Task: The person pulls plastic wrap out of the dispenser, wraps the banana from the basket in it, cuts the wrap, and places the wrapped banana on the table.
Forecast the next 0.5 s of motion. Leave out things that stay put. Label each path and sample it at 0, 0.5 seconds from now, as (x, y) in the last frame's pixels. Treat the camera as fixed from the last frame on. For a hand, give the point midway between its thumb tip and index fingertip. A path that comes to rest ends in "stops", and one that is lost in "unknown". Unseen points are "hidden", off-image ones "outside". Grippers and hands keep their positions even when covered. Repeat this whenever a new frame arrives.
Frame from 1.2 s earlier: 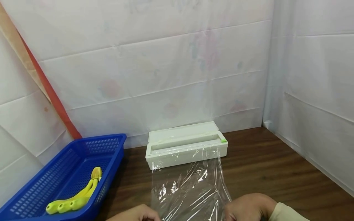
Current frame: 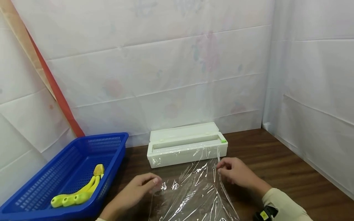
left hand: (154, 183) (157, 167)
right hand: (213, 171) (214, 155)

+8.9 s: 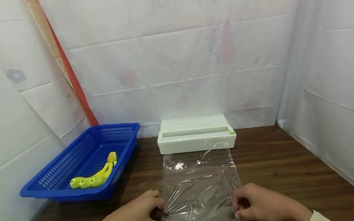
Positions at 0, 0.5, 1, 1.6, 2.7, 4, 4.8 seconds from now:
left hand: outside outside outside outside (170, 219) (170, 220) (171, 215)
right hand: (233, 214) outside outside outside (234, 218) outside (238, 213)

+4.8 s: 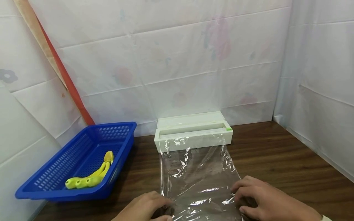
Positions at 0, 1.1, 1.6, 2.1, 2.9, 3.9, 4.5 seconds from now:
left hand: (168, 213) (166, 211) (153, 197) (133, 175) (122, 168) (95, 173) (99, 170)

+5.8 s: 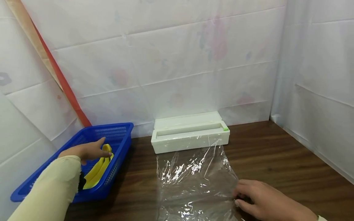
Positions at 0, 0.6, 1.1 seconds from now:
left hand: (103, 146) (111, 149) (108, 152)

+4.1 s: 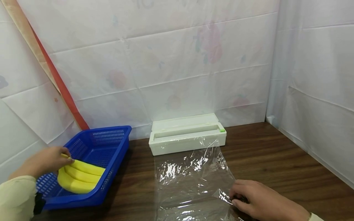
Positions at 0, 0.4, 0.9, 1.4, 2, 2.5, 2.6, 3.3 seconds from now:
bunch of yellow bananas: (78, 176) (79, 179) (86, 180) (84, 178) (75, 171) (72, 167) (73, 165) (91, 156)
left hand: (66, 162) (67, 168) (68, 173) (68, 163) (54, 160) (50, 154) (51, 151) (70, 144)

